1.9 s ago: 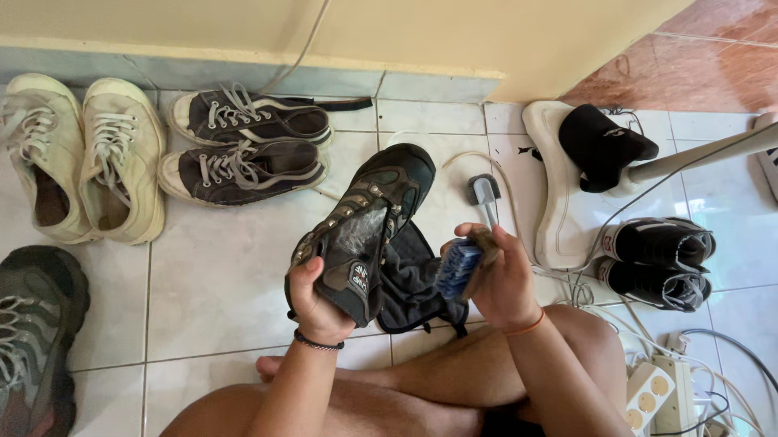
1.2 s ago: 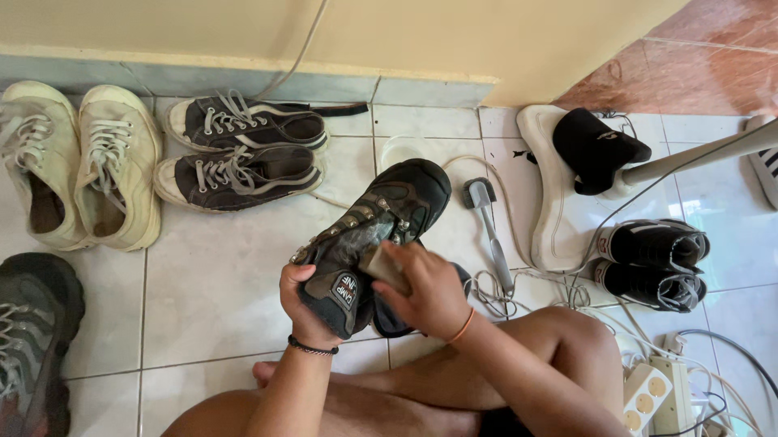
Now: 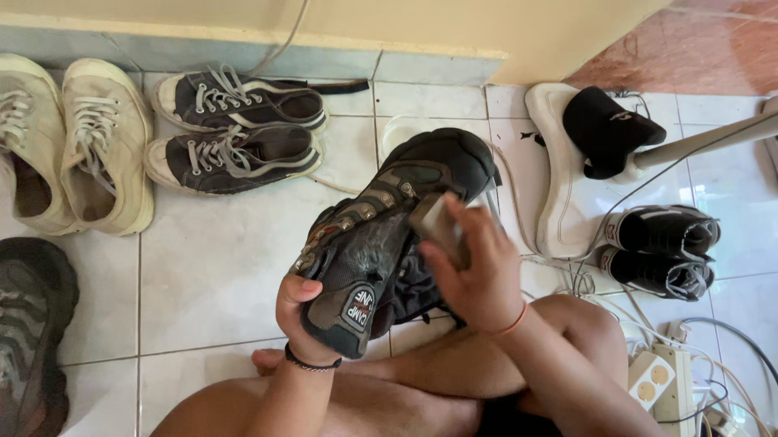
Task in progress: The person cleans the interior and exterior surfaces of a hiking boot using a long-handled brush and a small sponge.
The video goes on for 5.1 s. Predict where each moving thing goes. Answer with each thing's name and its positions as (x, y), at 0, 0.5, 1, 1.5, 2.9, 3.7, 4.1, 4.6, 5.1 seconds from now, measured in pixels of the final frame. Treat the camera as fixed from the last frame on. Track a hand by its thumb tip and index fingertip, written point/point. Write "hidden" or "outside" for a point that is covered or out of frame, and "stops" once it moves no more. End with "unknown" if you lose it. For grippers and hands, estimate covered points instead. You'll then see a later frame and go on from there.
dark unlaced hiking boot: (387, 231) (373, 236) (384, 238) (380, 239) (365, 227) (356, 226) (355, 217) (356, 217) (355, 226)
small wooden brush with blue bristles: (440, 226) (421, 274) (421, 322) (425, 306) (430, 212) (415, 209) (358, 258) (372, 230) (410, 205)
left hand: (314, 290)/(343, 231) (317, 292)/(326, 228) (310, 301)/(335, 233) (306, 305)/(324, 235) (315, 300)/(309, 239) (310, 296)/(307, 242) (307, 286)/(328, 244) (313, 285)/(323, 235) (304, 291)/(308, 227)
right hand: (426, 253)/(453, 207) (411, 303)/(412, 242) (418, 351)/(394, 254) (424, 331)/(403, 236) (420, 237)/(445, 195) (407, 235)/(426, 194) (354, 293)/(356, 244) (368, 261)/(379, 211) (405, 230)/(424, 188)

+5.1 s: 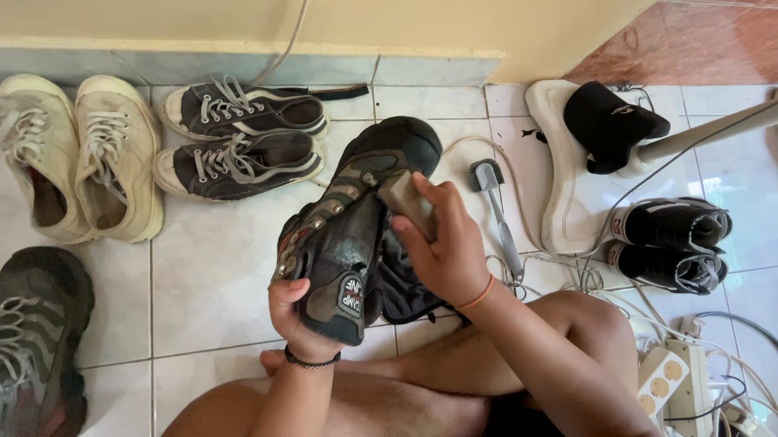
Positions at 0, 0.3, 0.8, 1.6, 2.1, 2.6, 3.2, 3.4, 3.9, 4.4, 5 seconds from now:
dark unlaced hiking boot: (353, 226) (349, 222) (349, 223) (344, 222) (345, 222) (328, 214) (324, 217) (325, 218) (344, 222) (329, 222) (329, 221)
small wooden brush with blue bristles: (407, 204) (408, 209) (386, 262) (376, 287) (372, 287) (461, 209) (482, 237) stops
gray long-handled brush: (500, 216) (500, 216) (500, 216) (500, 216) (500, 216) (500, 216) (500, 216) (501, 210) (320, 288) (299, 320) (335, 318)
left hand: (303, 290)/(306, 228) (289, 272)/(317, 217) (278, 279)/(314, 237) (277, 277)/(304, 235) (271, 273)/(299, 232) (267, 263)/(293, 217) (256, 266)/(283, 226) (259, 265)/(286, 227) (294, 269)/(306, 221) (288, 272)/(296, 224) (291, 272)/(293, 226)
right hand: (401, 229)/(419, 186) (401, 236)/(419, 190) (384, 292)/(377, 244) (368, 312)/(364, 274) (367, 319)/(365, 271) (460, 232)/(471, 208) (500, 217)/(514, 213) (497, 217)/(498, 220) (451, 197)/(468, 235) (406, 246)/(432, 278) (396, 273)/(411, 289)

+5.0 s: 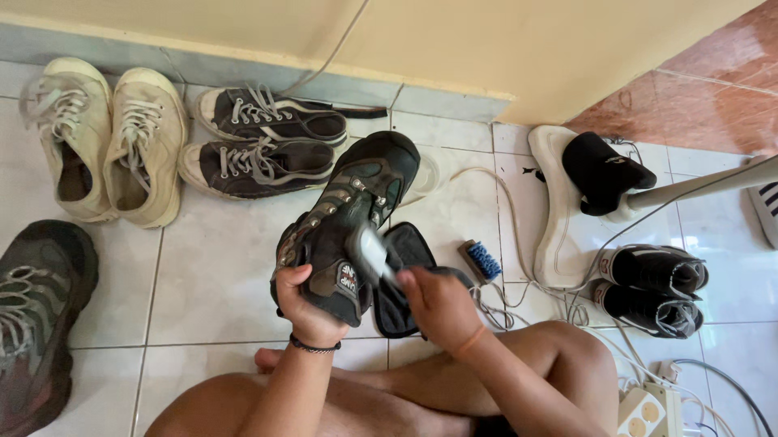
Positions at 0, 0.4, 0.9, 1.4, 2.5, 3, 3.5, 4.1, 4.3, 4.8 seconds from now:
dark unlaced hiking boot: (345, 226) (339, 219) (326, 216) (315, 210) (344, 213) (339, 215) (341, 214) (340, 221) (347, 218) (356, 230)
gray long-handled brush: (396, 282) (406, 299) (444, 269) (439, 293) (499, 230) (496, 247) (451, 258) (458, 253) (454, 245) (509, 223)
left hand: (305, 269)/(310, 227) (303, 275)/(303, 231) (314, 291)/(313, 248) (313, 294)/(307, 246) (312, 278)/(316, 237) (308, 287)/(310, 243) (305, 285)/(299, 240) (301, 281)/(308, 237) (305, 276)/(315, 239) (301, 263)/(314, 229)
right hand: (402, 282)/(413, 300) (416, 330)/(400, 314) (421, 296)/(406, 270) (412, 322)/(389, 301) (417, 279)/(423, 245) (424, 292)/(424, 257) (404, 304)/(400, 266) (422, 292)/(409, 258) (414, 294)/(404, 258) (433, 265)/(430, 232)

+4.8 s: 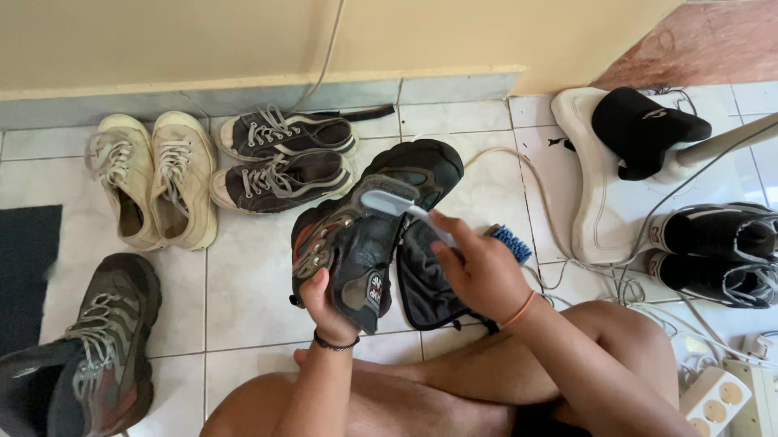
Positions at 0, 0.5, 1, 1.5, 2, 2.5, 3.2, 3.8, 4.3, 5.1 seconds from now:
dark unlaced hiking boot: (365, 231) (361, 227) (347, 223) (348, 220) (322, 224) (314, 227) (317, 228) stops
gray long-handled brush: (428, 220) (426, 231) (407, 266) (424, 232) (467, 190) (468, 172) (453, 173) (476, 171) (476, 179) (471, 180)
left hand: (315, 268)/(326, 235) (296, 267)/(323, 232) (272, 273)/(316, 226) (271, 273)/(321, 219) (256, 258)/(296, 224) (257, 248)/(293, 222) (263, 247)/(294, 220) (267, 245)/(296, 222) (268, 247)/(297, 227) (268, 248)/(297, 229)
right hand: (440, 257)/(433, 224) (444, 269)/(436, 237) (423, 305)/(410, 274) (430, 269)/(426, 238) (485, 208)/(474, 198) (477, 185)/(474, 177) (463, 186)/(461, 183) (486, 195)/(484, 177) (481, 203)/(486, 186) (478, 200)/(480, 188)

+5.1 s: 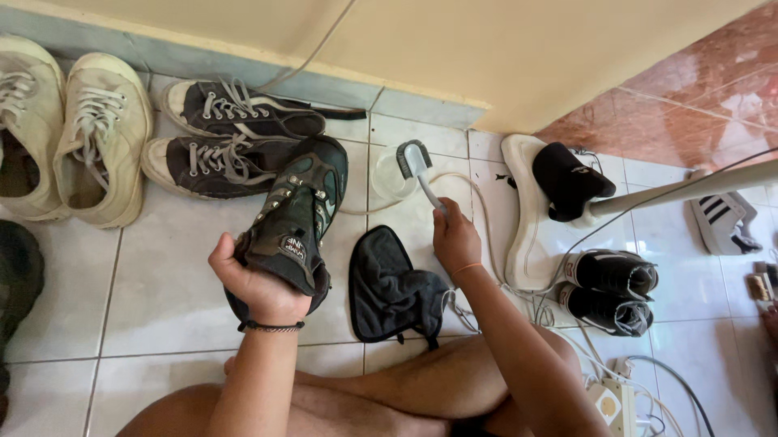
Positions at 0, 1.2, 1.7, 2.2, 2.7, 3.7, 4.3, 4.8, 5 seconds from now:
dark unlaced hiking boot: (291, 226) (291, 223) (289, 222) (308, 218) (321, 224) (323, 232) stops
gray long-handled brush: (434, 199) (435, 206) (439, 208) (420, 277) (415, 277) (416, 280) (406, 287) (409, 289) (427, 272)
left hand: (229, 237)/(261, 221) (228, 233)/(262, 213) (227, 232)/(261, 212) (237, 234)/(272, 211) (241, 252)/(286, 215) (242, 258)/(285, 219) (242, 253)/(282, 217) (244, 256)/(284, 224) (242, 256)/(285, 224)
right hand: (438, 220)/(440, 208) (440, 227)/(443, 216) (441, 229)/(443, 220) (428, 294)/(431, 285) (421, 297)/(427, 287) (420, 298)/(428, 296) (415, 311)/(425, 308) (417, 311)/(427, 304) (417, 302)/(421, 293)

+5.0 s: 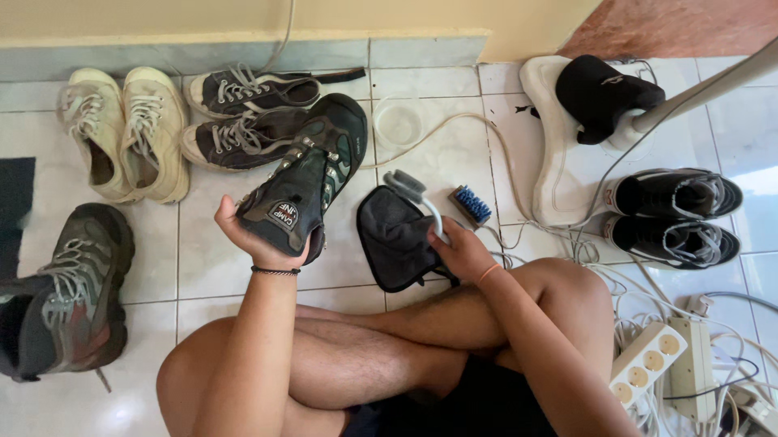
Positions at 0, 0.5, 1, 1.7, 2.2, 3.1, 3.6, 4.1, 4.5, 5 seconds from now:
dark unlaced hiking boot: (304, 177) (313, 176) (305, 178) (352, 195) (348, 190) (353, 192) (355, 197) (353, 192) stops
gray long-handled brush: (435, 215) (422, 232) (438, 206) (387, 213) (398, 195) (376, 225) (395, 206) (407, 195) (406, 194) (380, 228)
left hand: (229, 202)/(273, 176) (224, 207)/(282, 169) (260, 214)/(289, 181) (278, 221)/(315, 198) (276, 224)/(315, 193) (285, 220)/(313, 195) (283, 224)/(317, 196) (284, 222)/(321, 193) (286, 225)/(321, 194) (275, 224)/(303, 196)
right hand: (427, 244)/(431, 236) (428, 242)/(437, 257) (450, 207)/(456, 231) (397, 198)/(415, 214) (414, 184)/(431, 200) (383, 212)/(400, 228) (402, 193)/(414, 209) (421, 185)/(434, 202) (421, 187)/(433, 205) (390, 215)/(400, 231)

